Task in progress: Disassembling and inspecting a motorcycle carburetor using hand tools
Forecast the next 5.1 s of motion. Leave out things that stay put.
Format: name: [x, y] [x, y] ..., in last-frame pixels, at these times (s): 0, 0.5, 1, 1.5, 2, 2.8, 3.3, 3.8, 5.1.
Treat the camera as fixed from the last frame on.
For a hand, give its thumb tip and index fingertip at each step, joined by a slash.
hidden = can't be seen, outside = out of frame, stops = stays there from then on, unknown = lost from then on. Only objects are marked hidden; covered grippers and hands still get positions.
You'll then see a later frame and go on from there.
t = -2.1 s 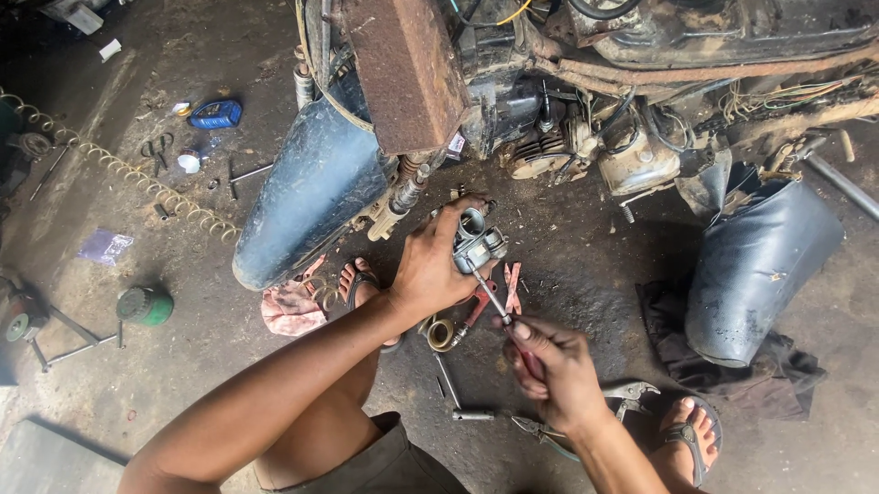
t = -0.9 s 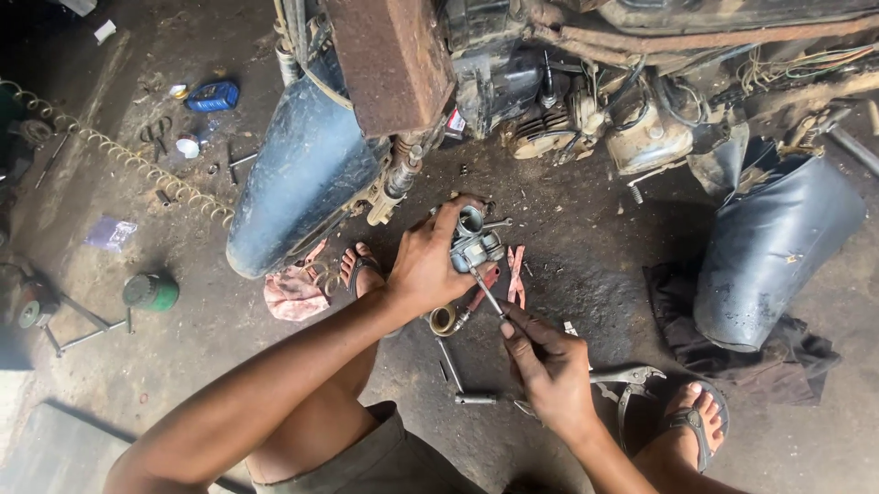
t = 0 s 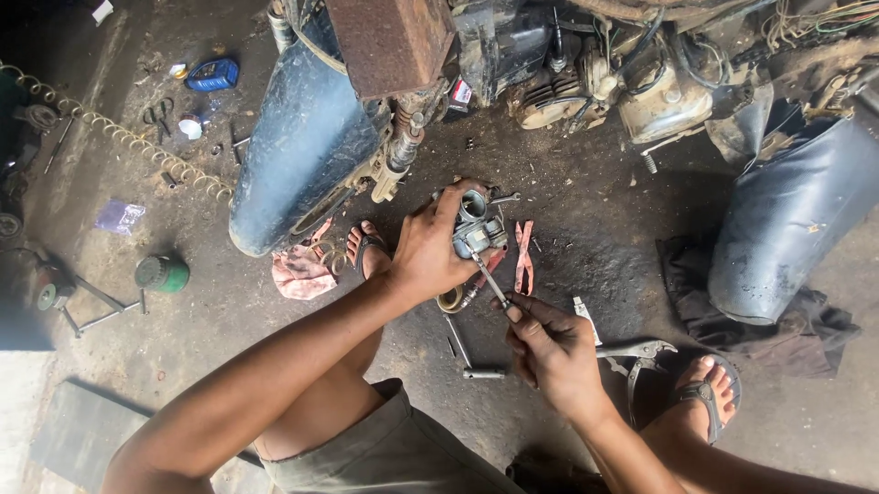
silver metal carburetor: [477, 226] [476, 228] [474, 224] [492, 245] [547, 270] [471, 218] [456, 207] [464, 206] [471, 213]
red-handled screwdriver: [508, 306] [506, 309] [508, 312] [530, 313] [581, 268] [550, 262] [506, 282] [505, 284] [511, 291]
left hand: [495, 250]/[478, 192] [499, 252]/[475, 189] [490, 248]/[467, 182] [515, 280]/[503, 210] [549, 295]/[545, 218] [439, 187]/[470, 195] [424, 173]/[453, 184] [433, 173]/[464, 187] [453, 187]/[461, 199]
right hand: [513, 315]/[492, 307] [513, 316]/[491, 313] [511, 308]/[489, 314] [536, 269]/[513, 295] [570, 259]/[556, 277] [542, 265]/[533, 248] [505, 290]/[495, 263] [502, 290]/[493, 264] [503, 291]/[501, 279]

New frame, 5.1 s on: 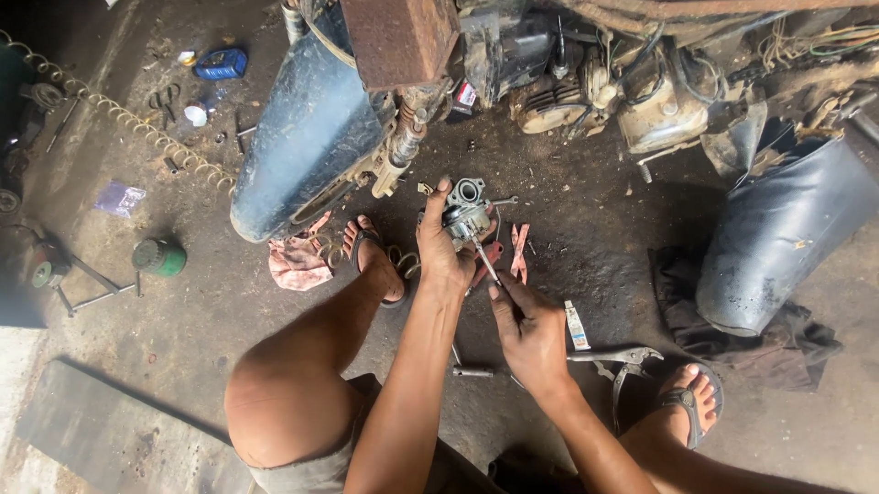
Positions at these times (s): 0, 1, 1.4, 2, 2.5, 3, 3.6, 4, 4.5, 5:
silver metal carburetor: [466, 210] [463, 214] [457, 205] [489, 206] [509, 231] [503, 236] [484, 258] [480, 261] [473, 228] [444, 220]
red-handled screwdriver: [500, 287] [498, 289] [497, 278] [546, 266] [554, 267] [543, 278] [530, 305] [510, 342] [560, 270] [515, 264]
left hand: [450, 184]/[457, 197] [446, 186]/[455, 202] [435, 177]/[437, 196] [454, 193]/[473, 177] [484, 194]/[516, 184] [470, 203]/[515, 196] [449, 240]/[474, 244] [441, 236]/[466, 248] [437, 197]/[476, 179] [400, 198]/[441, 186]
right hand: [493, 286]/[491, 274] [494, 295]/[483, 294] [488, 280]/[485, 283] [508, 270]/[525, 247] [503, 272]/[545, 238] [502, 276]/[540, 242] [492, 298]/[519, 272] [485, 311]/[478, 297] [531, 257]/[524, 276] [509, 280]/[508, 266]

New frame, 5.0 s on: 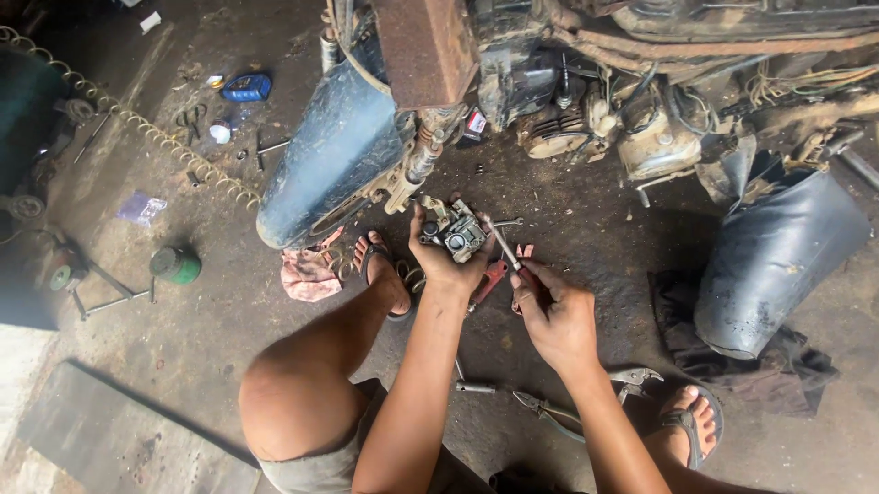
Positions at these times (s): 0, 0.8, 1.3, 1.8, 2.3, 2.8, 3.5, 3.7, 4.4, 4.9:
silver metal carburetor: [455, 229] [443, 228] [447, 225] [441, 216] [448, 218] [451, 220] [462, 230] [459, 224] [535, 249] [561, 238]
red-handled screwdriver: [519, 269] [499, 275] [506, 278] [501, 283] [479, 289] [477, 289] [485, 304] [486, 291] hidden hidden
left hand: [416, 208]/[453, 199] [418, 210]/[445, 194] [414, 211]/[434, 192] [398, 189]/[439, 192] [401, 192]/[441, 196] [404, 194]/[445, 195] [432, 203]/[453, 203] [423, 202]/[449, 201] [554, 232]/[556, 218] [581, 105]/[559, 97]
right hand: [514, 283]/[513, 271] [499, 291]/[496, 266] [499, 293]/[498, 274] [500, 296]/[501, 285] [480, 302]/[476, 282] [477, 301]/[474, 282] [477, 312]/[475, 291] [486, 306]/[489, 290] [561, 223]/[563, 239] [592, 216]/[571, 232]

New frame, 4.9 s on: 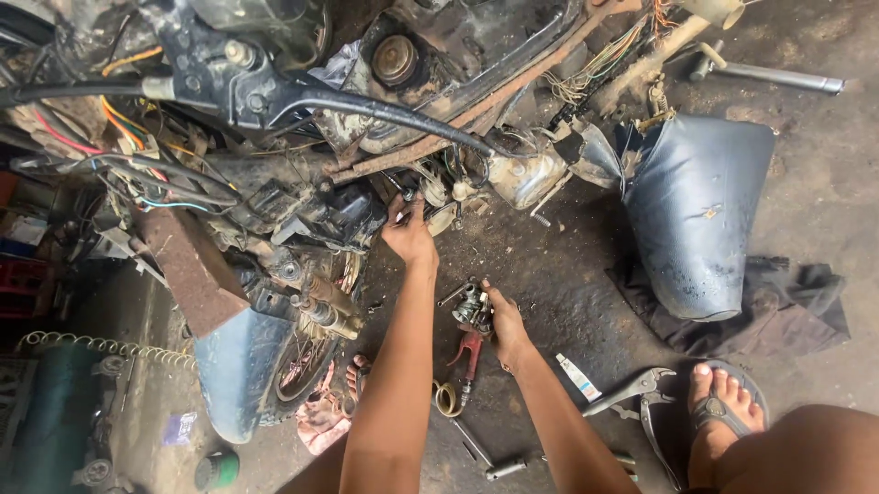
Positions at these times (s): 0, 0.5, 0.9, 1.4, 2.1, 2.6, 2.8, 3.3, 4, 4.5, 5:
silver metal carburetor: [472, 307] [470, 272] [462, 261] [463, 262] [458, 261] [455, 262] [454, 262] [459, 268] [450, 250] [444, 246] [440, 235]
throttle slide with needle and cable: [407, 196] [413, 215] [418, 212] [425, 223] [424, 225] [424, 225] [425, 222] hidden hidden hidden hidden
left hand: [420, 195]/[403, 196] [422, 216]/[413, 215] [431, 223]/[422, 215] [422, 229]/[411, 209] [417, 233]/[406, 212] [422, 240]/[407, 219] [423, 234]/[414, 218] [423, 234]/[413, 219] [421, 227]/[410, 213] stops
right hand: [484, 278]/[483, 294] [494, 261]/[488, 257] [479, 249]/[468, 239] [478, 258]/[453, 240] [474, 252]/[460, 235] [470, 255]/[459, 240] [471, 254]/[458, 237] [474, 264]/[466, 251] [462, 243]/[453, 232] [457, 238]/[459, 225] [442, 232]/[454, 214]

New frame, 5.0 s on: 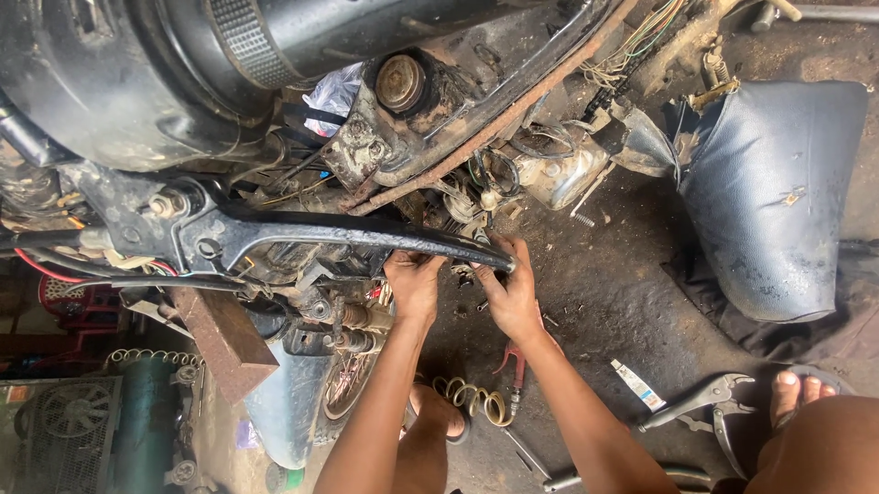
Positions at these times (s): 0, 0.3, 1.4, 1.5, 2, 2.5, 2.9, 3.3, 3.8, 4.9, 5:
silver metal carburetor: [468, 263] [469, 258] [462, 259] [462, 259] [469, 257] [470, 253] [460, 247] [457, 243] [457, 253] stops
left hand: [454, 250]/[436, 240] [451, 255]/[433, 244] [438, 250]/[438, 243] [438, 248]/[441, 242] [444, 246]/[443, 243] [434, 227]/[447, 235] [441, 235]/[432, 232] [443, 243]/[433, 237] stops
right hand: [470, 261]/[482, 238] [468, 257]/[479, 235] [465, 251]/[475, 234] [467, 250]/[476, 234] [471, 249]/[478, 237] [465, 249]/[477, 227] [459, 249]/[475, 224] [463, 247]/[477, 222] [458, 233]/[466, 237] stops

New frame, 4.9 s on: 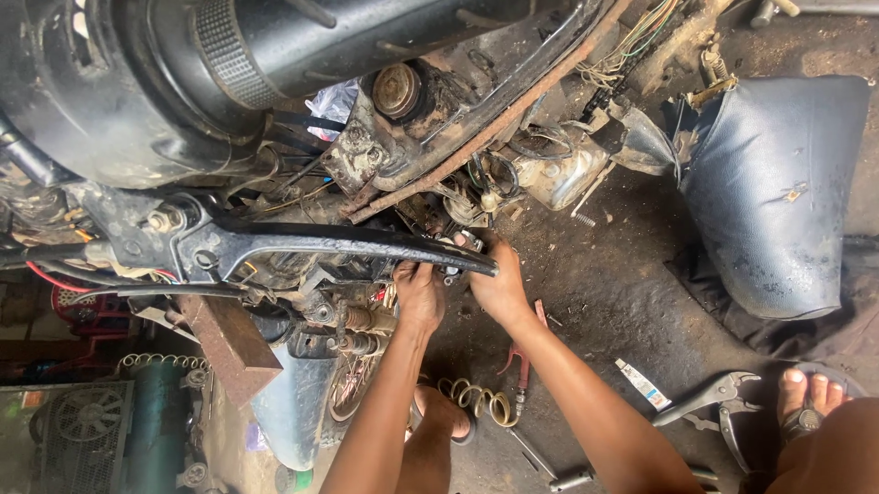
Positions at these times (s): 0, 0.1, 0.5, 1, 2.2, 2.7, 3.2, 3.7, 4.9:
left hand: [441, 240]/[434, 237] [438, 247]/[434, 244] [432, 248]/[433, 244] [438, 244]/[438, 235] [433, 263]/[432, 265] [457, 232]/[441, 229] [447, 233]/[434, 235] [447, 237]/[432, 238] [437, 237]/[428, 237]
right hand: [457, 234]/[465, 235] [456, 232]/[462, 238] [460, 219]/[464, 241] [472, 239]/[464, 252] [483, 251]/[463, 263] [491, 226]/[477, 242] [501, 221]/[487, 234] [495, 225]/[483, 237] [492, 237]/[484, 243]

